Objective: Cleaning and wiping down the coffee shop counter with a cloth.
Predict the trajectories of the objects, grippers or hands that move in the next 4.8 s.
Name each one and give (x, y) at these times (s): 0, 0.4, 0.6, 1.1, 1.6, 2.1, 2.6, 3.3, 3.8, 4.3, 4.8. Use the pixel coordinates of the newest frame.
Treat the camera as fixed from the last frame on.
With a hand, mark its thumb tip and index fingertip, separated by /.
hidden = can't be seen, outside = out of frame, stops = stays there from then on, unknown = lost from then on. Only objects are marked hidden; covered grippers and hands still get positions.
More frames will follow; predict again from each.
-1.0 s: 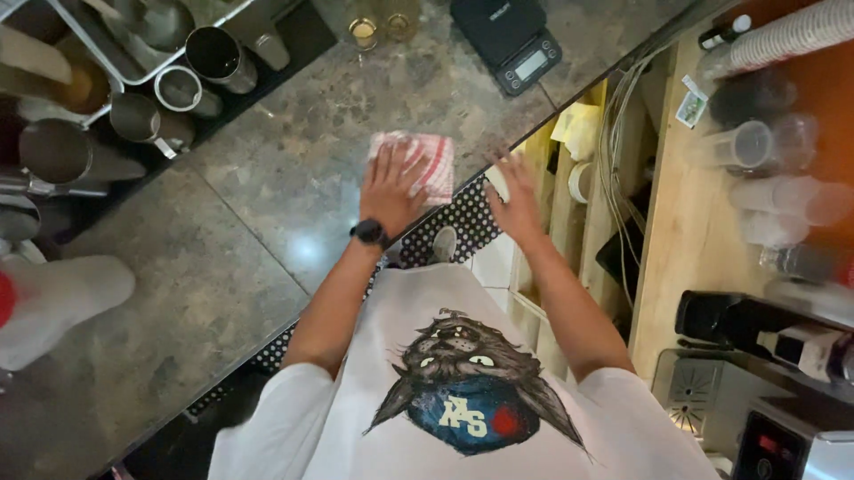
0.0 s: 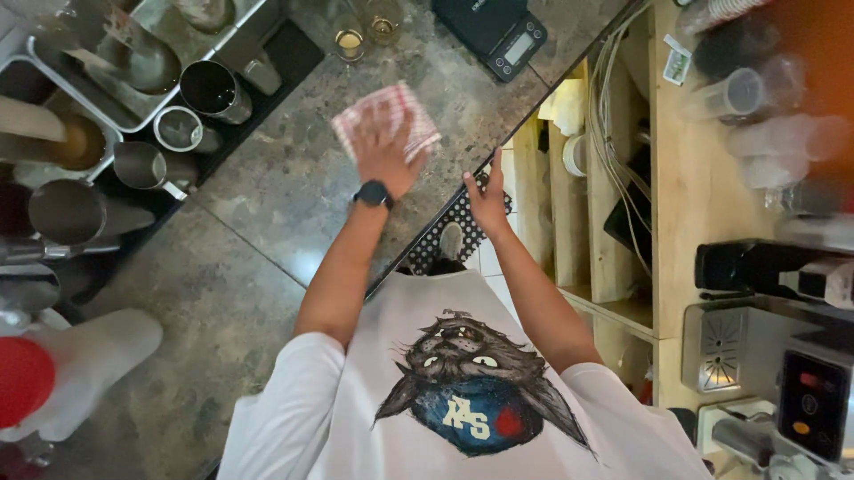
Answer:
red and white checkered cloth: (386, 127) (348, 199) (327, 159) (352, 209) (392, 175) (299, 172) (366, 209) (450, 169) (476, 126) (476, 120) (473, 132)
left hand: (424, 149)/(410, 109) (382, 216)/(377, 184) (368, 169)/(352, 135) (390, 224)/(380, 190) (424, 193)/(423, 163) (347, 173)/(317, 146) (398, 228)/(394, 196) (422, 162)/(422, 135) (407, 172)/(402, 140) (411, 172)/(402, 134) (411, 171)/(397, 132)
right hand: (465, 169)/(501, 144) (466, 170)/(500, 144) (467, 173)/(501, 147) (465, 171)/(500, 146) (468, 171)/(500, 146) (465, 171)/(499, 145) (464, 173)/(501, 146) (430, 184)/(440, 149) (444, 130)/(467, 96) (450, 134)/(461, 96) (454, 143)/(459, 106)

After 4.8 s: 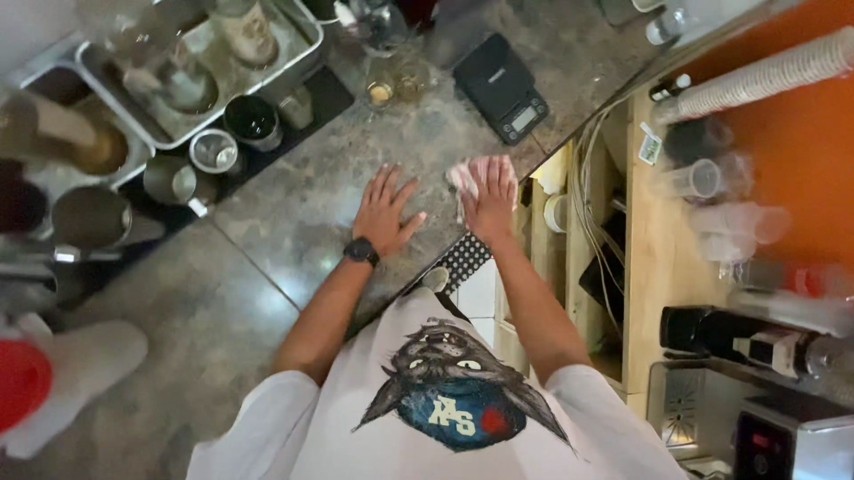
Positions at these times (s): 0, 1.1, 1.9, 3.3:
red and white checkered cloth: (482, 184) (462, 186) (387, 172) (338, 215)
left hand: (424, 213)/(416, 177) (300, 270)/(265, 250) (292, 268)/(258, 252) (288, 320)/(246, 321)
right hand: (463, 192)/(471, 161) (443, 201)/(444, 167) (364, 185)/(356, 156) (322, 247)/(306, 209)

